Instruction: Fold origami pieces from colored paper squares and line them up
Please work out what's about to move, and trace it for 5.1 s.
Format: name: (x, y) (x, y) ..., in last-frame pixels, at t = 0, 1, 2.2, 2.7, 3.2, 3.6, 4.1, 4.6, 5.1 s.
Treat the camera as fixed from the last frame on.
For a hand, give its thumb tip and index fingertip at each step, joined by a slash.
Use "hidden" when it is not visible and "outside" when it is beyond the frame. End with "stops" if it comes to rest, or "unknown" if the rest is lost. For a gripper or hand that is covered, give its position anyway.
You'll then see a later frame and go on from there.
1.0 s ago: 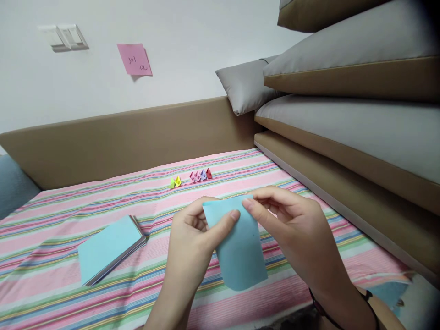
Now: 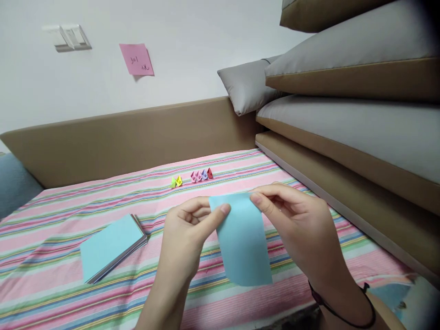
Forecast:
light blue paper sheet: (243, 238) (243, 236) (236, 245) (235, 242) (235, 237) (237, 239) (233, 237) (225, 228) (225, 211)
left hand: (231, 207)/(226, 215) (220, 198)/(215, 212) (221, 201)/(210, 214) (218, 197)/(215, 210) (216, 195)/(219, 199) (214, 193)/(219, 196) (230, 202)/(226, 204) (219, 197)/(207, 210) (234, 203)/(227, 196)
right hand: (253, 196)/(249, 205) (251, 193)/(247, 198) (242, 194)/(239, 198) (242, 193)/(240, 197) (241, 193)/(240, 197) (241, 193)/(240, 197) (240, 194)/(237, 198) (236, 208)/(236, 214) (242, 194)/(238, 201)

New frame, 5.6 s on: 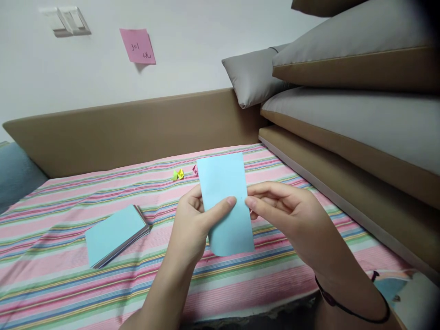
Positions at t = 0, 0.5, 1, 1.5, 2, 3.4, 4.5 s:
light blue paper sheet: (225, 204) (226, 204) (226, 203) (226, 204) (226, 205) (224, 222) (227, 205)
left hand: (236, 197)/(230, 190) (235, 200)/(226, 193) (241, 201)/(230, 194) (240, 200)/(230, 194) (240, 199)/(231, 198) (232, 194)/(222, 203) (245, 202)/(235, 201)
right hand: (246, 201)/(238, 196) (256, 194)/(241, 196) (248, 199)/(245, 204) (248, 198)/(245, 205) (248, 198)/(243, 202) (244, 211)/(242, 220) (251, 194)/(240, 196)

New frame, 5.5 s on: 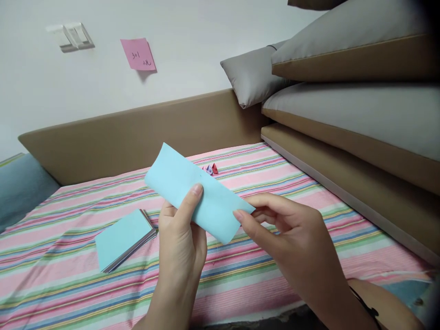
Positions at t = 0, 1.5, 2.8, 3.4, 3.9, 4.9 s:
light blue paper sheet: (197, 193) (199, 198) (193, 197) (193, 200) stops
left hand: (203, 188)/(193, 184) (201, 187)/(191, 182) (211, 190)/(200, 192) (191, 184)/(188, 184) (192, 188)/(189, 183) (199, 188)/(192, 185)
right hand: (238, 214)/(236, 213) (238, 213)/(236, 215) (233, 215)/(228, 205) (238, 211)/(238, 209) (242, 211)/(243, 207) (241, 203)/(242, 201)

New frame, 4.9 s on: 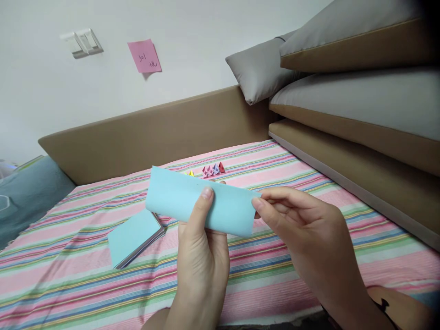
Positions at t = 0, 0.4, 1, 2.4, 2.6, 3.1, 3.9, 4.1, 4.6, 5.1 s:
light blue paper sheet: (201, 202) (201, 203) (202, 202) (202, 201) (202, 201) (201, 200) (204, 196) (215, 197) (231, 201) (236, 203)
left hand: (207, 186)/(200, 184) (209, 187)/(204, 185) (212, 186)/(203, 186) (212, 183)/(204, 185) (211, 182)/(202, 184) (210, 184)/(202, 184) (218, 182)/(208, 184) (235, 188)/(224, 191) (253, 197)/(239, 203) (260, 201)/(247, 205)
right hand: (253, 203)/(255, 200) (253, 202)/(254, 200) (250, 199)/(251, 197) (249, 200)/(251, 201) (248, 200)/(251, 201) (249, 201)/(252, 200) (241, 206)/(241, 194) (246, 201)/(242, 198) (251, 196)/(247, 199) (256, 196)/(254, 207)

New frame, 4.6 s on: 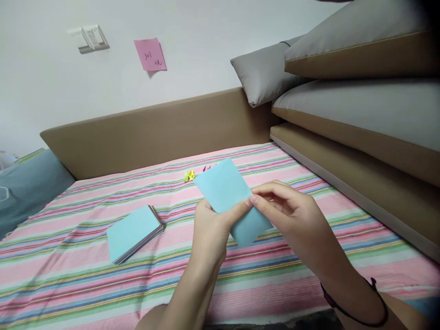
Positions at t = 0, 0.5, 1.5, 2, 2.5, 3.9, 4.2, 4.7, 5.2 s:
light blue paper sheet: (232, 201) (238, 202) (270, 176) (253, 196) (255, 196) (257, 208) (257, 202) (257, 193) (258, 189)
left hand: (254, 197)/(240, 203) (261, 202)/(248, 205) (232, 188)/(229, 190) (254, 200)/(249, 195) (245, 195)/(241, 202) (227, 187)/(224, 198) (233, 192)/(232, 196) (253, 197)/(252, 213) (255, 201)/(247, 209)
right hand: (252, 196)/(249, 199) (257, 196)/(255, 207) (289, 176)/(286, 180) (268, 186)/(268, 195) (269, 185)/(269, 194) (266, 194)/(268, 204) (267, 190)/(270, 200) (269, 181)/(269, 190) (270, 180)/(270, 186)

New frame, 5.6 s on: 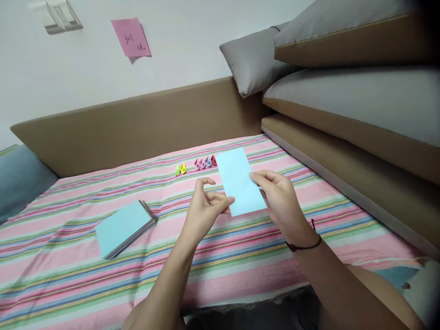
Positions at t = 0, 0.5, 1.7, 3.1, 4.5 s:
light blue paper sheet: (240, 182) (225, 229) (228, 242) (226, 241) (228, 244)
left hand: (235, 196)/(218, 186) (226, 256)/(224, 242) (231, 271)/(236, 252) (229, 278)/(229, 274) (232, 295)/(233, 257)
right hand: (249, 174)/(251, 180) (232, 222)/(238, 227) (241, 240)/(235, 239) (233, 265)/(219, 255) (255, 241)/(243, 246)

